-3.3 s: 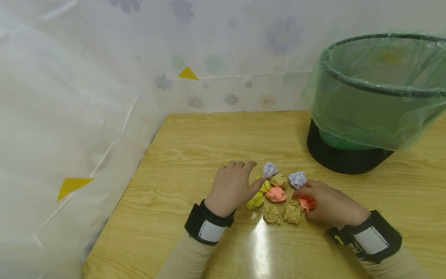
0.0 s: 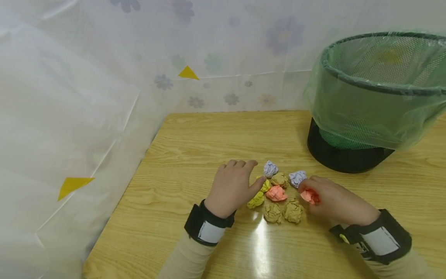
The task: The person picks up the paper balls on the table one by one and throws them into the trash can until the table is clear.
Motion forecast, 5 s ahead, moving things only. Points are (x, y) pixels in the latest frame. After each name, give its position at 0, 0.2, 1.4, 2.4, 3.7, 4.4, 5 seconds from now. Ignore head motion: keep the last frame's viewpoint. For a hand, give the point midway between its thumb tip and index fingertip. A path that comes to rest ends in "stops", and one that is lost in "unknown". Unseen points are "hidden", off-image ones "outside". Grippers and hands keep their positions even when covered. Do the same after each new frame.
coral-red crumpled paper ball: (310, 197) (310, 197) (311, 194) (315, 190) (319, 187) (323, 185) (325, 181)
left hand: (263, 171) (263, 172) (263, 172) (259, 169) (249, 165) (245, 163) (244, 164)
right hand: (306, 199) (306, 199) (307, 197) (311, 193) (314, 191) (318, 189) (320, 185)

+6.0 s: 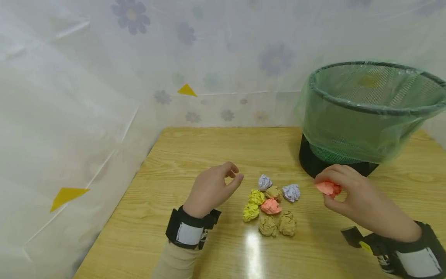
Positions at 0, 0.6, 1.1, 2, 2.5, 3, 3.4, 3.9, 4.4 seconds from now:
coral-red crumpled paper ball: (328, 188) (339, 184) (343, 182) (353, 179) (358, 179) (363, 178) (367, 177) (369, 177) (375, 175)
right hand: (324, 190) (327, 186) (331, 184) (345, 180) (349, 179) (351, 178) (357, 178) (358, 177) (368, 176)

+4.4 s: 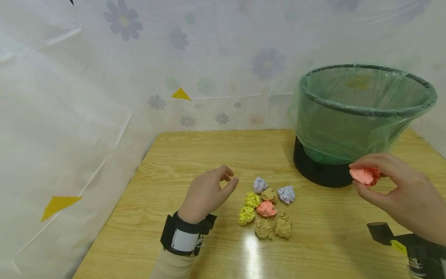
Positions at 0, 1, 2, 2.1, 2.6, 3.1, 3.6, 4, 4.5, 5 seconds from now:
coral-red crumpled paper ball: (365, 175) (372, 174) (384, 164) (385, 164) (391, 155) (392, 144) (398, 131) (403, 117) (412, 100) (419, 79)
right hand: (358, 176) (365, 173) (377, 163) (378, 162) (385, 153) (383, 142) (389, 127) (392, 111) (399, 95) (399, 78)

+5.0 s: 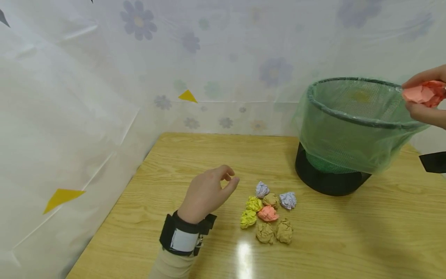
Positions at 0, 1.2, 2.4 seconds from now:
coral-red crumpled paper ball: (424, 94) hidden (403, 72)

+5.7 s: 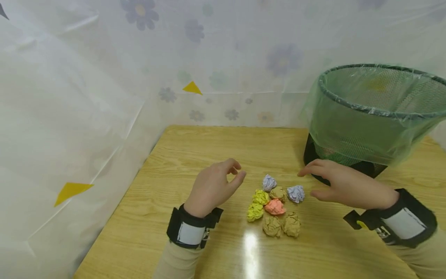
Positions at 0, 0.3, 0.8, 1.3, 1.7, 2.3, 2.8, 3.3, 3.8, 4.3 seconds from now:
pale lavender crumpled paper ball: (296, 194) (296, 194) (294, 195) (295, 197) (295, 196) (301, 193) (306, 190) (308, 187) (309, 184) (311, 181)
right hand: (307, 186) (298, 195) (292, 197) (294, 201) (294, 200) (298, 198) (302, 194) (304, 192) (305, 189) (306, 186)

